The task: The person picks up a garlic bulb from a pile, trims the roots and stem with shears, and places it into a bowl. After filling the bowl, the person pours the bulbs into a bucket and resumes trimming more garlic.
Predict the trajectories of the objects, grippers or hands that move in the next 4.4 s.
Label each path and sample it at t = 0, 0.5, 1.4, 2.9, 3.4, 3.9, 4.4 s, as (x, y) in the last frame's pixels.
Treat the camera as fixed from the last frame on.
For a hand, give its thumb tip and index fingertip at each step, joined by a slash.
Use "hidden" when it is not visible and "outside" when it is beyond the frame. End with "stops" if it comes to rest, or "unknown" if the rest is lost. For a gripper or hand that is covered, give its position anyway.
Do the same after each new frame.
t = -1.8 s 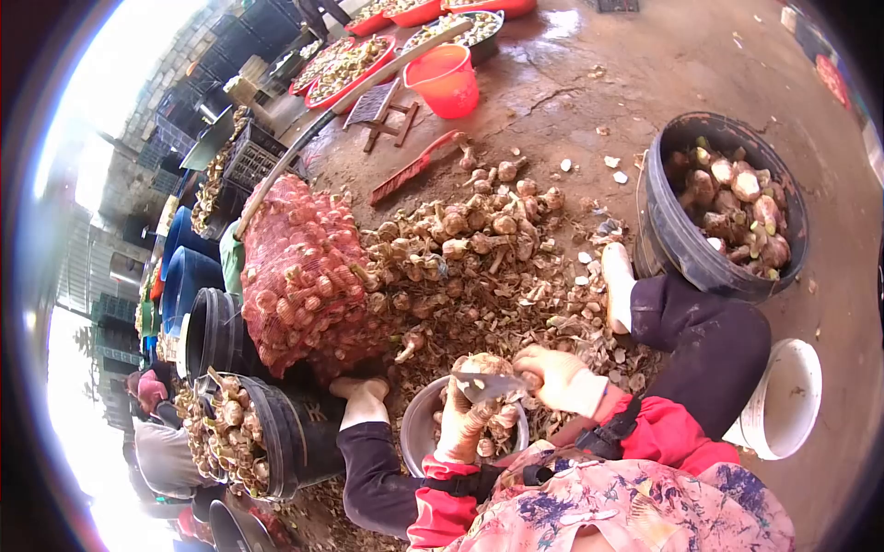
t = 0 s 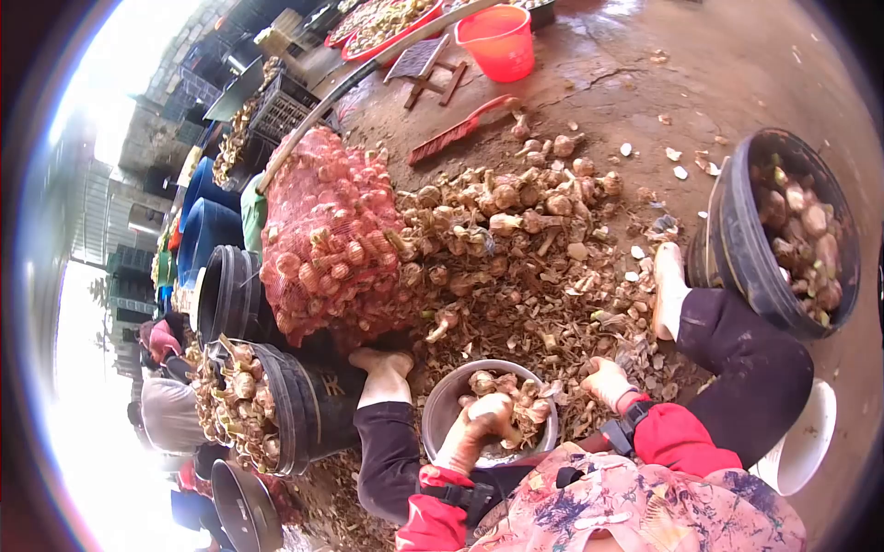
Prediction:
knife with wooden handle: hidden (566, 330) (534, 416) hidden (605, 318) (571, 340) (533, 382)
garlic bulb: hidden (465, 317) (525, 405) hidden hidden hidden hidden
garlic bulb: hidden hidden hidden hidden (562, 324) (524, 371) (512, 392)
left hand: (516, 417)/(503, 398) (465, 322)/(462, 323) (558, 422)/(524, 386) (469, 336)/(453, 323) (538, 376)/(552, 357) (563, 418)/(557, 404) (539, 406)/(503, 371)
right hand: (581, 383)/(586, 372) (554, 366)/(556, 353) (561, 421)/(552, 399) (569, 379)/(569, 369) (583, 325)/(569, 322) (552, 395)/(537, 361) (551, 404)/(552, 379)

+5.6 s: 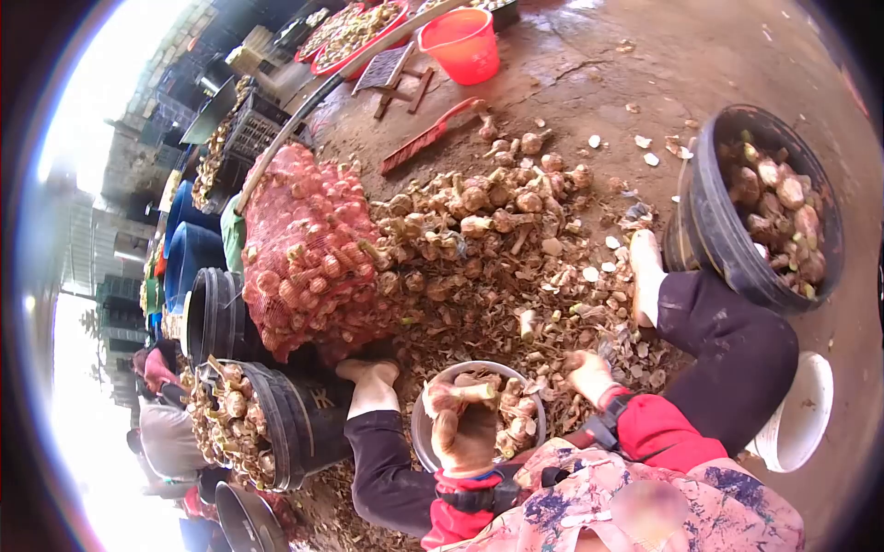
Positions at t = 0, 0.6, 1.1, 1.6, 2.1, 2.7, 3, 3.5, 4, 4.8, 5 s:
knife with wooden handle: hidden (588, 290) (613, 271) (591, 297) (537, 352) (525, 404) (520, 402) (510, 398) (536, 361) (575, 298) (564, 315)
garlic bulb: hidden hidden (533, 326) (545, 338) (500, 387) (508, 399) (499, 434) (476, 400) hidden hidden hidden
garlic bulb: hidden hidden (503, 296) (503, 296) (503, 296) (503, 296) (503, 296) (503, 296) (503, 296) (529, 345) (510, 362)
left hand: (450, 414)/(452, 391) (517, 293)/(481, 295) (534, 329)/(517, 318) (545, 350)/(548, 326) (526, 406)/(499, 365) (530, 403)/(502, 380) (536, 451)/(496, 409) (471, 410)/(483, 387) (477, 369)/(460, 345) (539, 362)/(522, 322) (534, 385)/(505, 346)
right hand: (569, 372)/(563, 361) (563, 331)/(567, 320) (578, 294)/(584, 285) (570, 315)/(562, 312) (554, 381)/(548, 364) (551, 394)/(546, 385) (598, 348)/(593, 345) (527, 402)/(521, 387) (554, 360)/(556, 348) (549, 335)/(539, 324) (543, 357)/(538, 343)

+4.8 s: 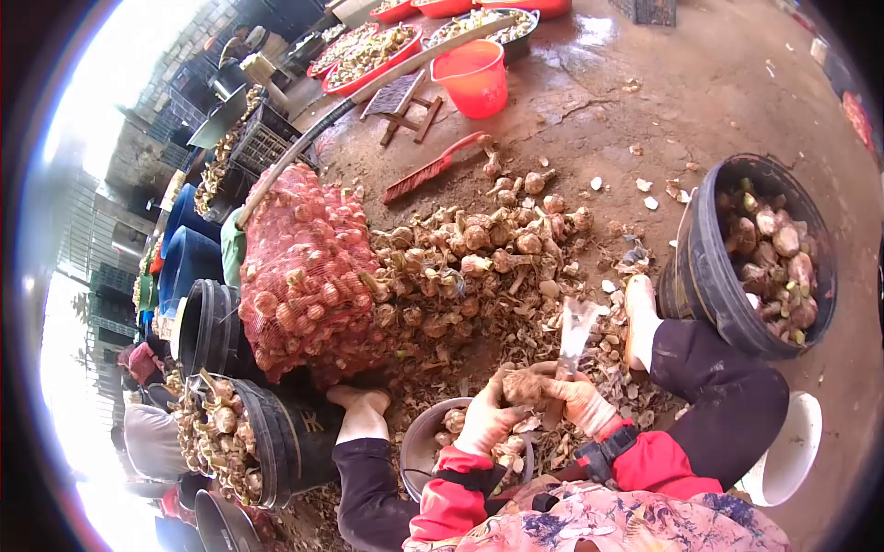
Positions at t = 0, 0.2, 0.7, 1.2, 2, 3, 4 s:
knife with wooden handle: (570, 345) (559, 361) (503, 437) (537, 426) (522, 400) hidden (581, 328)
garlic bulb: (522, 386) (503, 402) (496, 418) (494, 443) (485, 456) hidden hidden
left hand: (533, 406)/(517, 366) (526, 427)/(500, 389) (523, 436)/(497, 407) (544, 461)/(505, 428) (521, 471)/(486, 432) (470, 432)/(445, 409) (536, 370)/(509, 333)
right hand: (543, 380)/(534, 369) (537, 402)/(533, 387) (532, 446)/(529, 426) (554, 431)/(556, 417) (553, 418)/(547, 412) (548, 410)/(546, 400) (545, 354)/(547, 330)

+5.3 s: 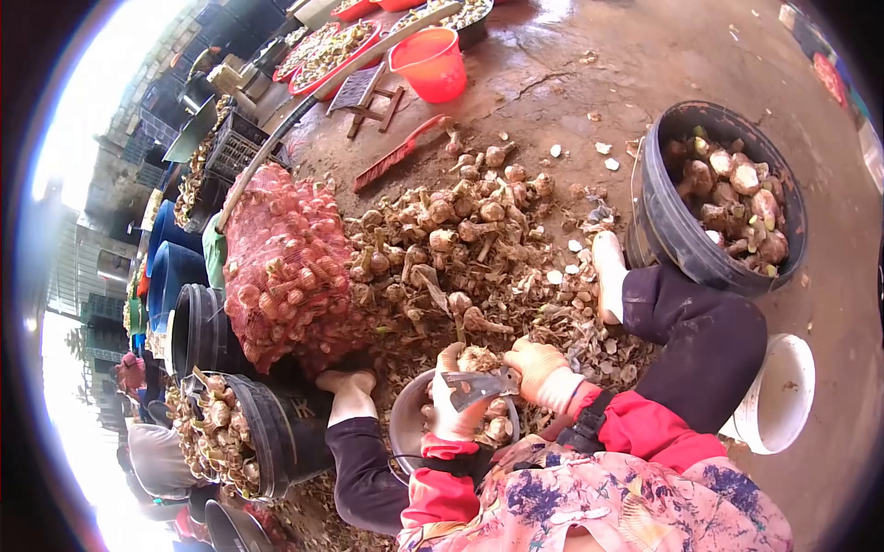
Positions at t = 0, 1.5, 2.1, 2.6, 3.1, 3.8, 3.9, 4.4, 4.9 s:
knife with wooden handle: (483, 379) (569, 318) (547, 318) (548, 323) (494, 382) (497, 383) (522, 348) (470, 394) (507, 346)
garlic bulb: (477, 364) (438, 360) hidden hidden hidden hidden hidden hidden hidden
garlic bulb: (474, 319) (474, 319) (474, 321) (452, 337) (468, 372) (475, 384) (480, 390) (457, 387) (438, 380)
grey plastic film scrap: hidden (565, 301) (560, 297) (558, 291) (482, 364) (490, 391) (484, 332) (434, 384) (517, 305)
left hand: (500, 377)/(469, 347) (433, 366)/(438, 361) (482, 320)/(460, 323) (460, 347)/(444, 321) (509, 390)/(485, 352) (465, 373)/(476, 366) (497, 392)/(475, 372) (489, 397)/(472, 366) (456, 392)/(433, 363)
right hand: (514, 376)/(510, 367) (555, 353)/(558, 346) (528, 338)/(528, 343) (529, 342)/(529, 341) (515, 393)/(509, 375) (518, 397)/(515, 372) (548, 372)/(546, 364) (506, 397)/(495, 384) (508, 390)/(504, 379)

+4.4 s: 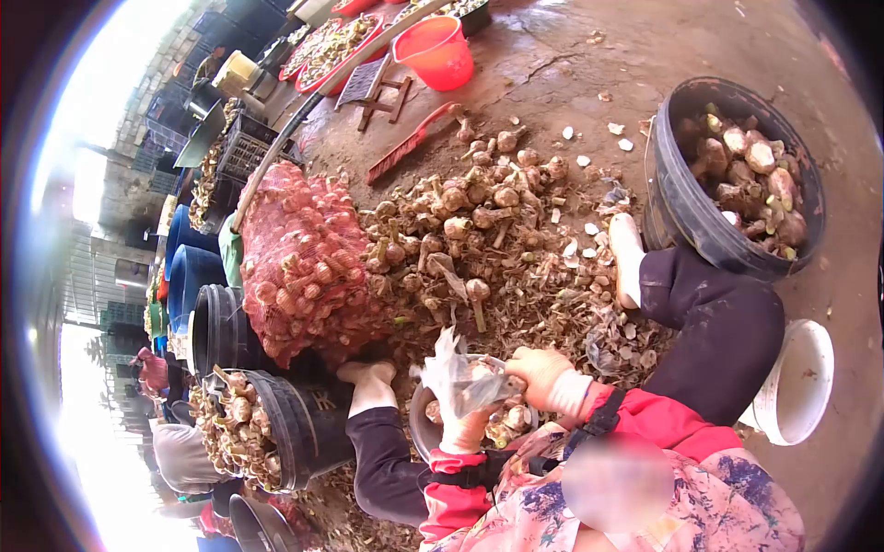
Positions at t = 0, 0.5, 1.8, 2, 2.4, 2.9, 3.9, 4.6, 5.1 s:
knife with wooden handle: (486, 382) (522, 333) (519, 347) (521, 355) (584, 274) (553, 280) (492, 387) (501, 371) (522, 336)
garlic bulb: (474, 375) (453, 368) hidden hidden hidden hidden hidden hidden hidden
garlic bulb: (477, 290) (477, 290) (477, 290) (477, 290) (477, 290) (475, 288) (482, 370) (416, 386) (416, 391)
grey plastic film scrap: (450, 373) (532, 291) (494, 309) (477, 300) (522, 313) (532, 323) stops
left hand: (505, 385)/(487, 355) (470, 381)/(447, 353) (480, 308)/(478, 289) (444, 274)/(446, 266) (558, 339)/(552, 313) (488, 289)/(467, 297) (508, 385)/(475, 354) (428, 389)/(421, 375) (427, 394)/(424, 377)
right hand: (523, 385)/(511, 372) (524, 378)/(519, 367) (525, 391)/(516, 389) (530, 401)/(524, 399) (553, 307)/(552, 300) (535, 326)/(540, 315) (522, 386)/(520, 371) (516, 374)/(513, 361) (545, 362)/(545, 354)

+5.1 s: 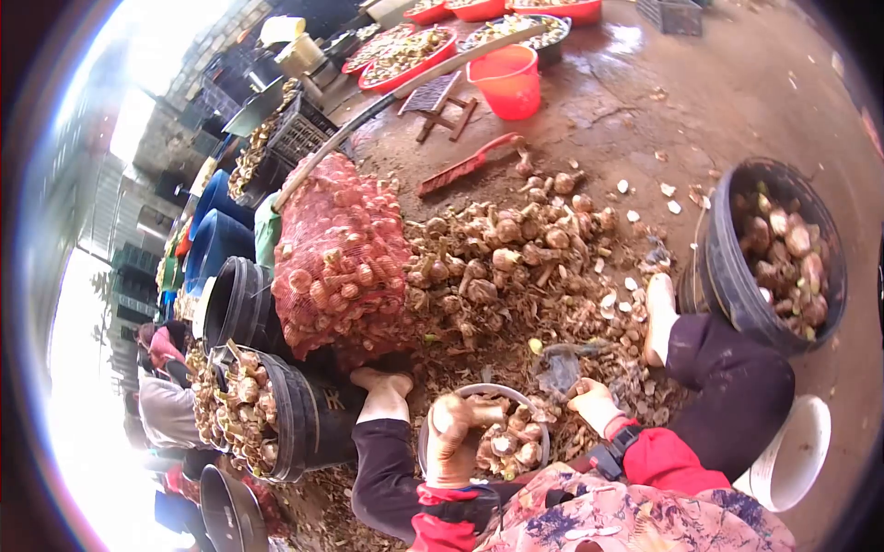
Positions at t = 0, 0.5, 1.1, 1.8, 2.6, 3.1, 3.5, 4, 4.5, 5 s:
knife with wooden handle: (557, 376) (575, 350) (574, 354) (529, 431) (536, 394) (589, 351) (588, 339) (560, 374) (536, 401) (586, 340)
round metal bowl: (483, 439) (483, 439) (483, 439) (483, 439) (483, 439) (483, 439) (483, 439) (483, 436) (487, 431) (473, 422)
garlic bulb: hidden hidden (526, 396) (524, 418) (488, 407) hidden hidden hidden hidden hidden
left hand: (463, 418)/(459, 401) (469, 317)/(468, 323) (544, 418)/(523, 378) (552, 432)/(519, 402) (493, 426)/(486, 398) (503, 374)/(506, 349) (523, 364)/(511, 341) (436, 430)/(420, 429) (448, 406)/(428, 391) (540, 354)/(541, 339)
right hand: (569, 404)/(570, 396) (557, 392)/(562, 383) (551, 396)/(548, 377) (557, 427)/(549, 416) (555, 411)/(546, 402) (566, 384)/(571, 375) (563, 373)/(567, 366) (548, 447)/(551, 444) (556, 415)/(558, 407) (559, 376)/(564, 361)

